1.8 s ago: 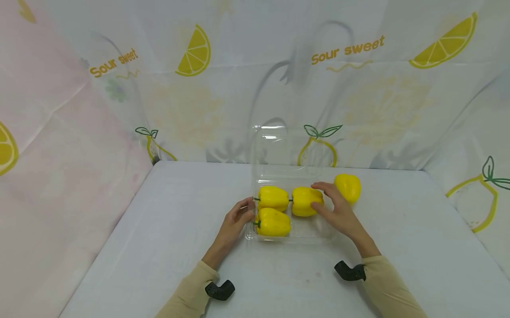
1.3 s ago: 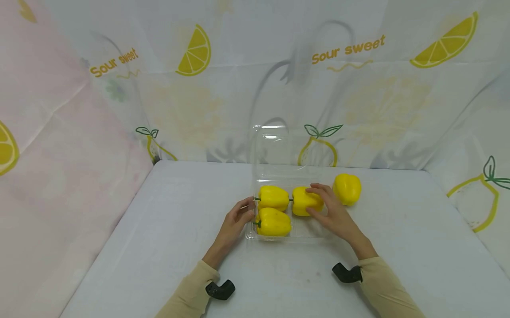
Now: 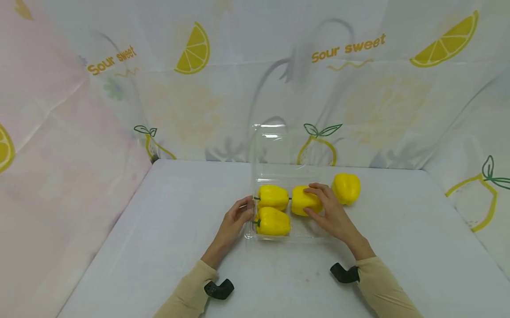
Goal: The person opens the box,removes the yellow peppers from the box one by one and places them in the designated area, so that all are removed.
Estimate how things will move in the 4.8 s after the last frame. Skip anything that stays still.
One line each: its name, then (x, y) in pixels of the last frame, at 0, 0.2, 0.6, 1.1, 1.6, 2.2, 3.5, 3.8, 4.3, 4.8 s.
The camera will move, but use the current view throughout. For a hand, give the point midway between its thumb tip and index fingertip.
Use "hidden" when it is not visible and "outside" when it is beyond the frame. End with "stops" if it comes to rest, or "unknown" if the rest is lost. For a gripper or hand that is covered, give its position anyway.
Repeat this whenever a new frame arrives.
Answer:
yellow bell pepper: (306, 201) (307, 201) (310, 196) (313, 192) (318, 189) (335, 182) (355, 178) (360, 178) (365, 177) (367, 177)
right hand: (301, 203) (302, 201) (306, 198) (313, 191) (318, 189) (339, 179) (362, 173) (367, 173) (373, 172) (377, 172)

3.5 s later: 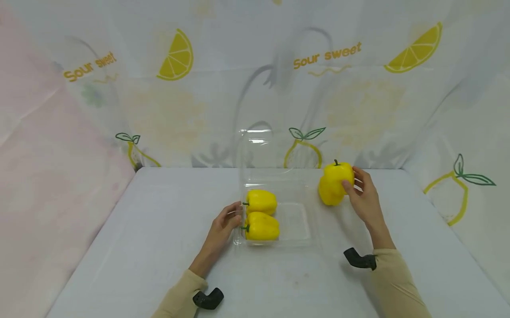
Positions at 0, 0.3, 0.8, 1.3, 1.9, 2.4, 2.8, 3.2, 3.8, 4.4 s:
yellow bell pepper: (339, 178) (343, 179) (348, 178) (350, 178) (354, 179) (358, 179) (361, 181) (361, 184) (360, 188) (358, 192)
right hand: (345, 174) (349, 173) (355, 173) (359, 172) (363, 173) (367, 174) (371, 177) (370, 180) (368, 184) (366, 187)

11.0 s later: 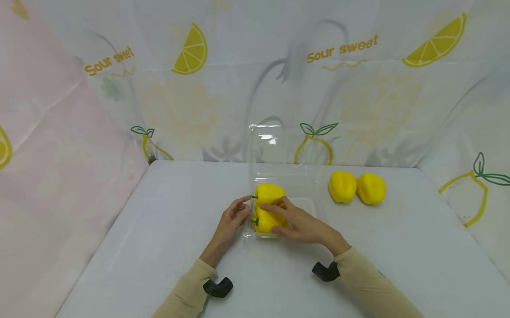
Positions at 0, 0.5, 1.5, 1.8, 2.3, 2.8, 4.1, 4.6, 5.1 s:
yellow bell pepper: (272, 221) (272, 221) (275, 217) (277, 215) (286, 206) (296, 203) (318, 200) (326, 200) (332, 200)
right hand: (261, 220) (264, 221) (271, 215) (274, 211) (286, 200) (297, 196) (322, 193) (331, 192) (338, 192)

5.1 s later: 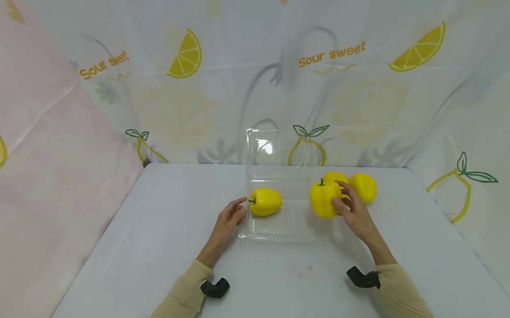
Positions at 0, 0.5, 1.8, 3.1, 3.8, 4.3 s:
yellow bell pepper: (325, 200) (333, 200) (342, 211) (344, 215) stops
right hand: (330, 191) (337, 192) (345, 201) (344, 206) stops

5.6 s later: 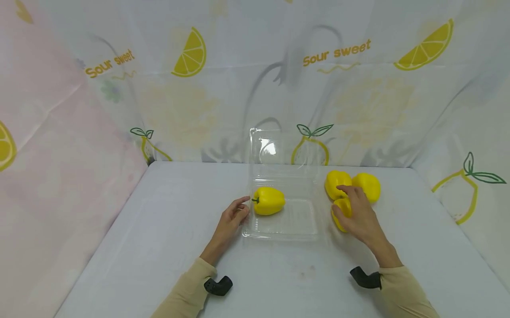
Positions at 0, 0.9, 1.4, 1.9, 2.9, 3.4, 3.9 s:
right hand: (333, 199) (308, 202) (297, 202) (287, 204) (268, 205) (262, 202) (260, 202)

